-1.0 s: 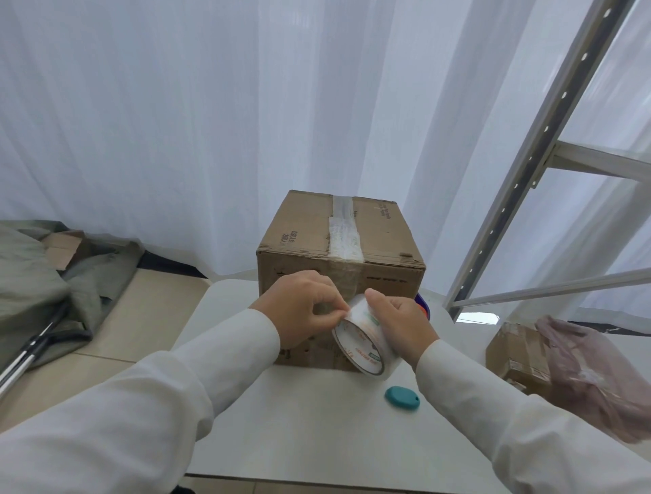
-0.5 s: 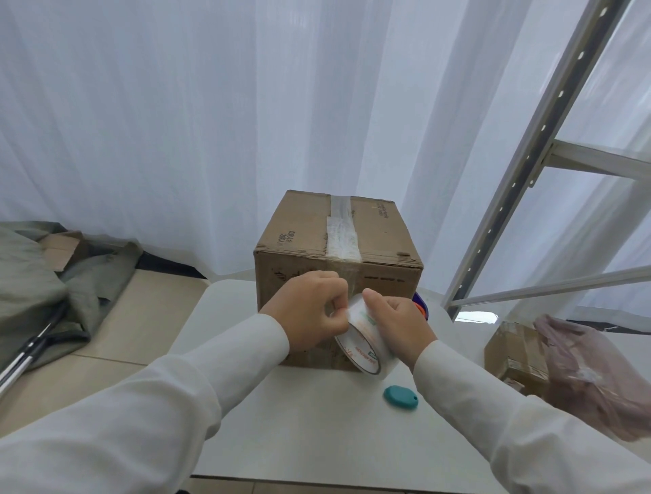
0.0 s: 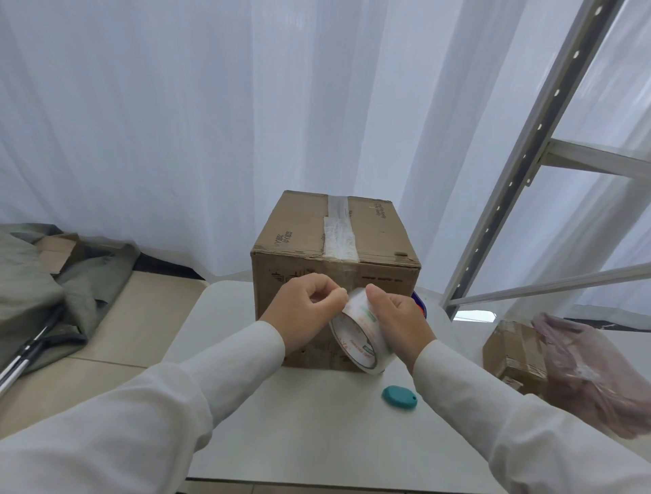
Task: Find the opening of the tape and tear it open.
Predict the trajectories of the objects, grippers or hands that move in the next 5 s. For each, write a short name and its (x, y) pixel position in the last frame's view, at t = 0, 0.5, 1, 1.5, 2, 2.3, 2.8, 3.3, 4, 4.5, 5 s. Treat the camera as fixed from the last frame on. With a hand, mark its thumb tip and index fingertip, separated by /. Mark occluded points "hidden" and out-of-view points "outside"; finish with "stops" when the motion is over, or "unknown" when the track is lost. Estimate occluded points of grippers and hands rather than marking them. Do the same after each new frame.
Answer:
clear tape roll: (361, 332) (358, 337) (357, 337) (355, 342) (354, 318) (347, 330) (343, 343) (357, 336) (361, 335) (377, 338) (422, 374)
left hand: (346, 294)/(348, 303) (345, 305)/(331, 317) (340, 289)/(339, 310) (343, 308)/(339, 315) (338, 272)/(339, 286) (346, 282)/(344, 291) (337, 308)/(322, 325) (337, 288)/(334, 279) (352, 291)/(356, 288) (370, 293)/(378, 288) (381, 331)/(403, 330)
right hand: (371, 278)/(363, 313) (359, 285)/(362, 323) (360, 286)/(360, 321) (348, 291)/(349, 330) (365, 269)/(349, 298) (350, 296)/(340, 308) (339, 305)/(328, 321) (354, 304)/(362, 316) (350, 295)/(351, 302) (373, 307)/(362, 310) (424, 350)/(421, 353)

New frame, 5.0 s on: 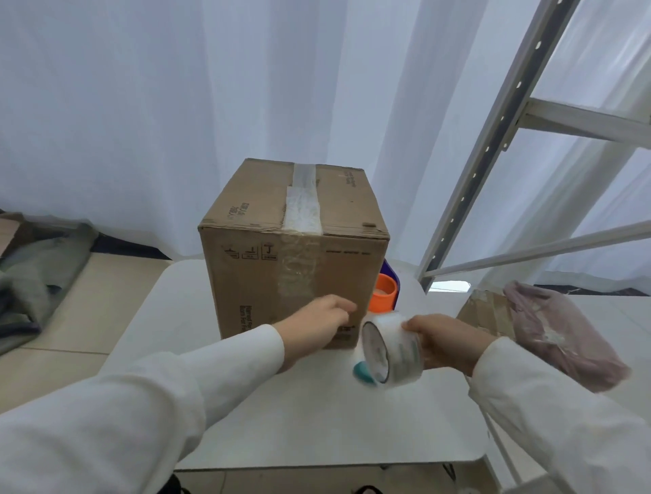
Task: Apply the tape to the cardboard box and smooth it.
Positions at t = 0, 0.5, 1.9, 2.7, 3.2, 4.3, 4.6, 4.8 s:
clear tape roll: (392, 349) (375, 333) (400, 341) stops
small teal box cutter: (364, 373) (364, 373) (448, 345) (438, 364) (432, 368) hidden hidden hidden
left hand: (346, 308)/(370, 306) (318, 298)/(330, 304) (304, 257)/(307, 220) (304, 272)/(293, 224) (298, 267)/(294, 223) (279, 284)/(289, 224) (273, 277)/(290, 226) (272, 274)/(290, 228)
right hand: (392, 326)/(390, 328) (364, 312)/(376, 319) (443, 354)/(457, 347) (425, 366)/(442, 353) (407, 353)/(403, 330) (298, 288)/(313, 228) (302, 291)/(310, 230) (307, 288)/(312, 232)

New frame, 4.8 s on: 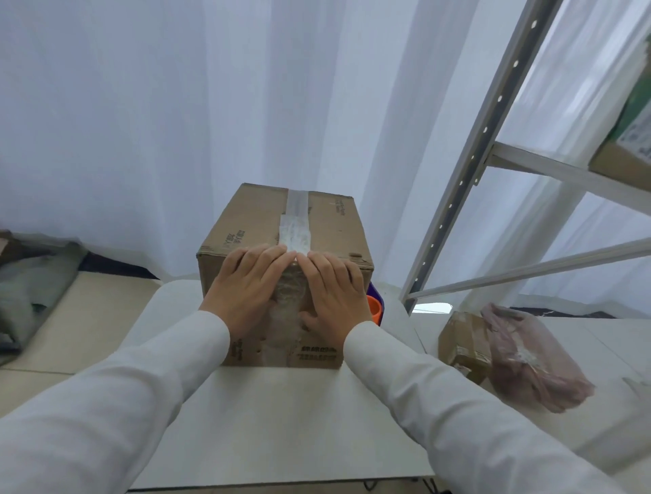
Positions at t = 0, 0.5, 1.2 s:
left hand: (266, 295)/(284, 253) (268, 266)/(283, 253) (210, 250)/(223, 256)
right hand: (298, 308)/(303, 257) (305, 279)/(304, 256) (352, 258)/(358, 258)

